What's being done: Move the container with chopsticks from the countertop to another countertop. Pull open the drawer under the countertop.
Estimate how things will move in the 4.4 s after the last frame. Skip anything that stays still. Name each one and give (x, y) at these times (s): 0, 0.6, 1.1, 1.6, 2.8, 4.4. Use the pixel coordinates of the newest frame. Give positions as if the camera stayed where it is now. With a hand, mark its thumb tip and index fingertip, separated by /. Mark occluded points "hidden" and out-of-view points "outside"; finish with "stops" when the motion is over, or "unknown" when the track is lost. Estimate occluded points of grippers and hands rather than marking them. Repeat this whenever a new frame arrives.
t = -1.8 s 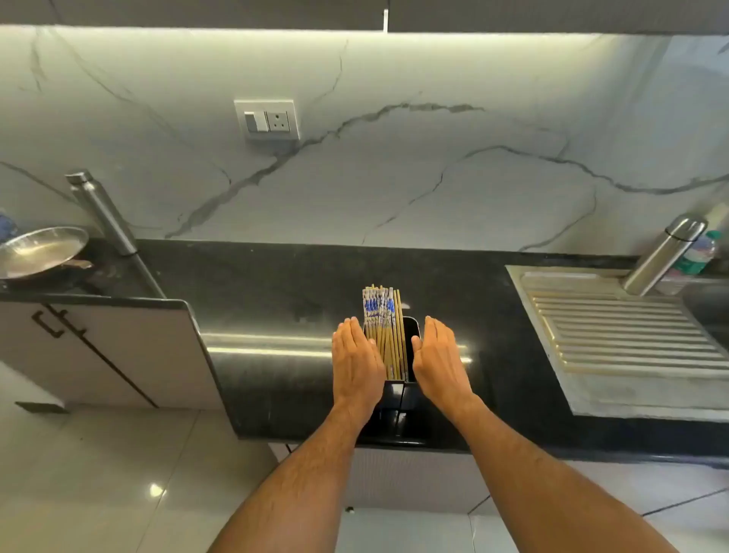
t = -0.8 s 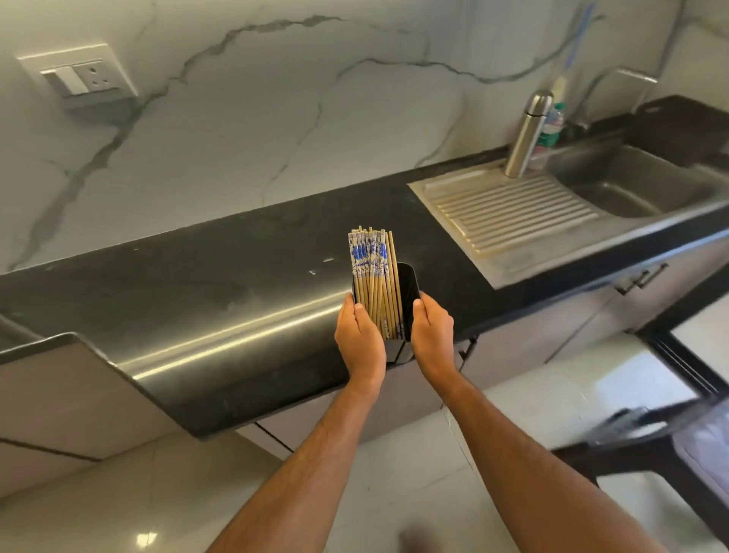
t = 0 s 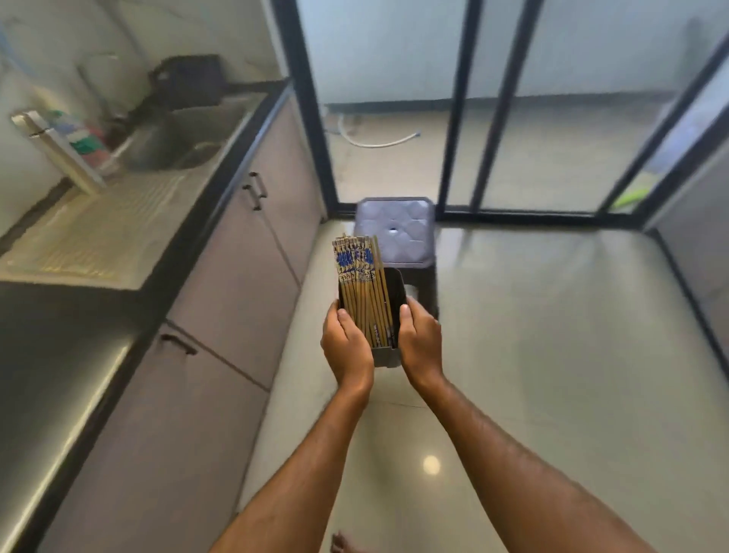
dark gray chopstick container: (379, 323) outside outside outside outside outside
left hand: (336, 309)/(345, 299) outside outside outside outside outside
right hand: (409, 304)/(393, 312) outside outside outside outside outside

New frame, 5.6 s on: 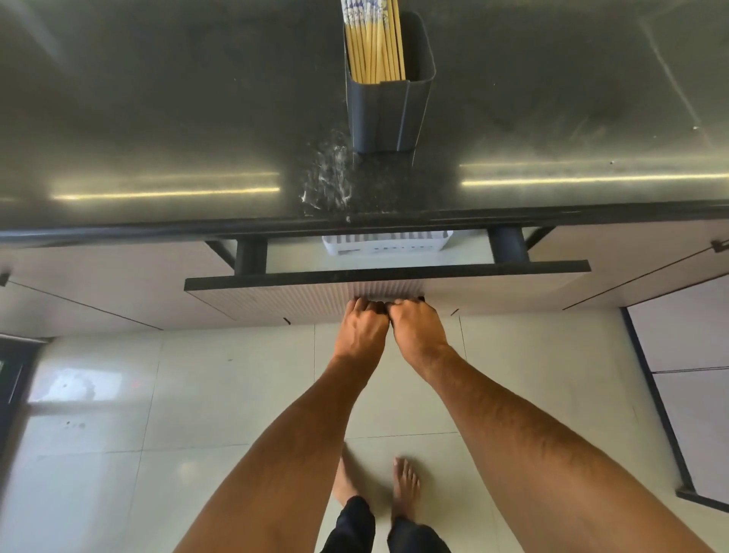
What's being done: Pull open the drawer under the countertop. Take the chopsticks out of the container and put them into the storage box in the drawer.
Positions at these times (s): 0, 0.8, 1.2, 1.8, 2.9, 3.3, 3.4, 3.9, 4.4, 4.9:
kitchen drawer with black handle: (387, 291) (394, 380) (395, 396) (398, 285) stops
white slotted storage box: (387, 242) (393, 314) (394, 335) (398, 341) (398, 341) (398, 341) (398, 341) (398, 341) hidden hidden
left hand: (380, 348)/(379, 330) (387, 461)/(393, 442) (384, 499)/(389, 461) (397, 526)/(401, 486) (446, 368)/(388, 262) (415, 136)/outside (393, 70)/outside outside outside outside
right hand: (388, 319)/(388, 309) (400, 439)/(394, 418) (403, 470)/(395, 447) (418, 530)/(418, 486) (505, 350)/(548, 255) (506, 130)/(558, 26) (483, 65)/outside outside (363, 0)/outside outside

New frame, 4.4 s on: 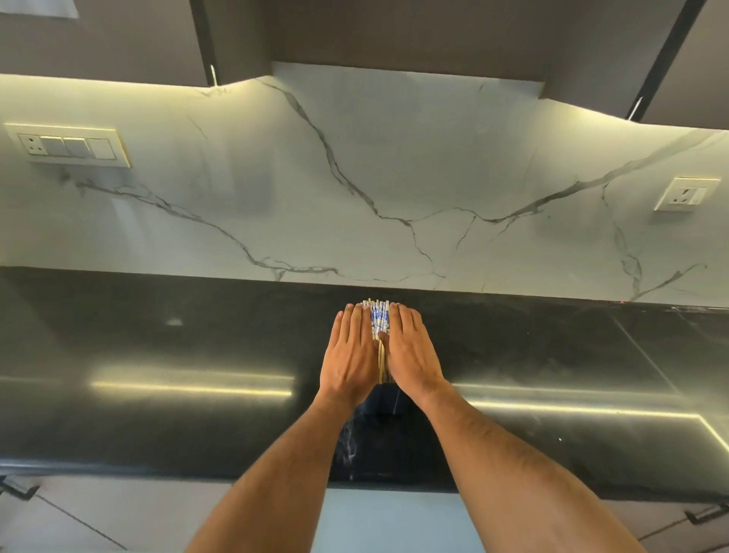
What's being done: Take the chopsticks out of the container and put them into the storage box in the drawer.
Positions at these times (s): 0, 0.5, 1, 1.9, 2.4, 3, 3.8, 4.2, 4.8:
bunch of blue-patterned wooden chopsticks: hidden hidden hidden hidden hidden hidden (383, 334) (389, 329) (407, 339)
left hand: (382, 343)/(365, 313) (375, 327)/(369, 315) (373, 325)/(372, 316) (367, 327)/(369, 318) (372, 329)/(369, 317) (372, 333)/(365, 321) (363, 334)/(366, 321) (367, 328)/(367, 313) (403, 354)/(412, 362)
right hand: (374, 344)/(393, 306) (378, 324)/(384, 311) (372, 327)/(372, 319) (369, 328)/(373, 323) (378, 329)/(381, 323) (373, 332)/(377, 328) (375, 333)/(379, 327) (379, 319)/(385, 313) (409, 317)/(434, 269)

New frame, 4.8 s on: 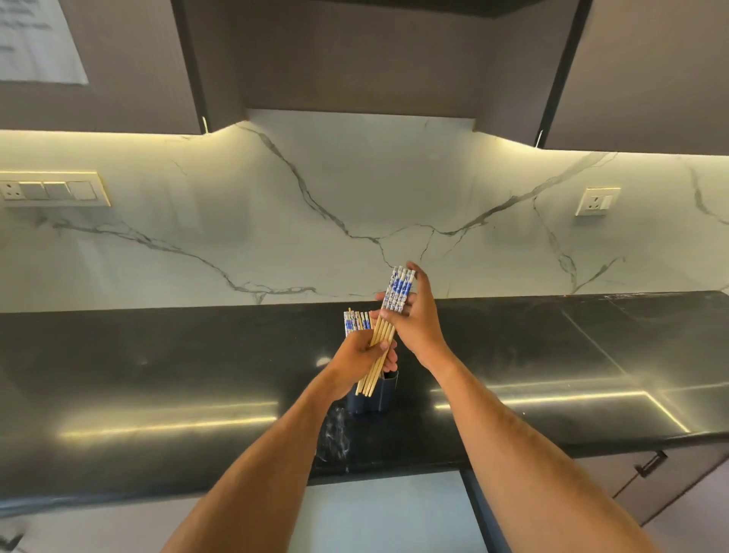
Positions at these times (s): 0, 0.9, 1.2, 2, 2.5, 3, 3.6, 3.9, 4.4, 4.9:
bunch of blue-patterned wooden chopsticks: (385, 331) (408, 359) (421, 373) (401, 422) (394, 458) outside outside outside outside outside
left hand: (383, 344)/(392, 351) (408, 372)/(415, 375) (419, 382)/(424, 387) (380, 436)/(390, 421) (364, 475)/(374, 461) outside outside outside outside outside
right hand: (385, 311)/(402, 270) (411, 326)/(426, 286) (430, 341)/(448, 305) (425, 428)/(418, 422) (429, 465)/(419, 460) outside/(410, 552) outside outside outside outside

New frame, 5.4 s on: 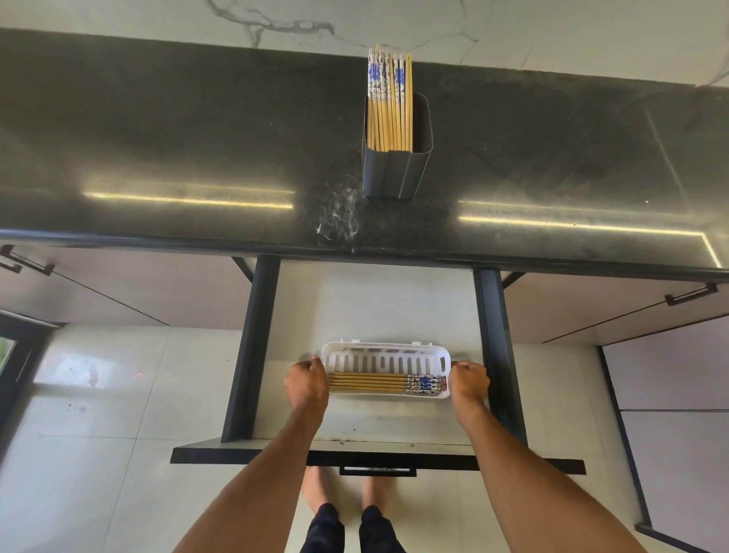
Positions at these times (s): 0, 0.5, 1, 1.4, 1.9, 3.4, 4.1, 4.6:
bunch of blue-patterned wooden chopsticks: hidden hidden hidden hidden hidden (386, 104) (391, 93) (413, 41)
left hand: (312, 358)/(326, 371) (317, 353)/(326, 363) (342, 262)/(334, 245) (359, 139)/(361, 129) (364, 70)/(362, 65) (374, 82)/(373, 68) (378, 72)/(372, 61) (407, 63)/(411, 75)
right hand: (458, 368)/(446, 375) (453, 357)/(447, 362) (432, 271)/(439, 251) (424, 152)/(431, 129) (379, 85)/(392, 59) (381, 97)/(378, 89) (386, 72)/(384, 68) (421, 1)/outside

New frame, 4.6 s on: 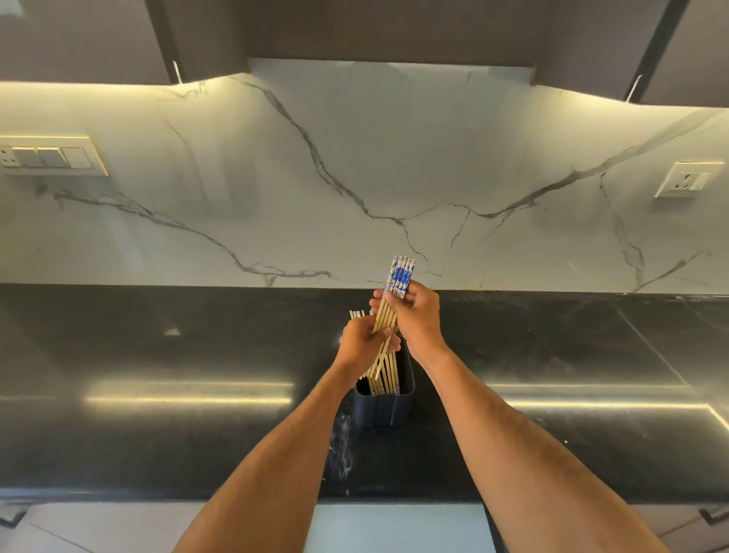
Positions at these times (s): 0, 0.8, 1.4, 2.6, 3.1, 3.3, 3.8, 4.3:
bunch of blue-patterned wooden chopsticks: (387, 317) (391, 393) (372, 484) outside outside outside outside outside
left hand: (385, 329)/(389, 336) (391, 406)/(400, 408) (357, 484)/(359, 478) outside outside outside outside outside
right hand: (390, 296)/(387, 285) (392, 349)/(403, 306) (411, 460)/(432, 400) outside outside outside outside outside

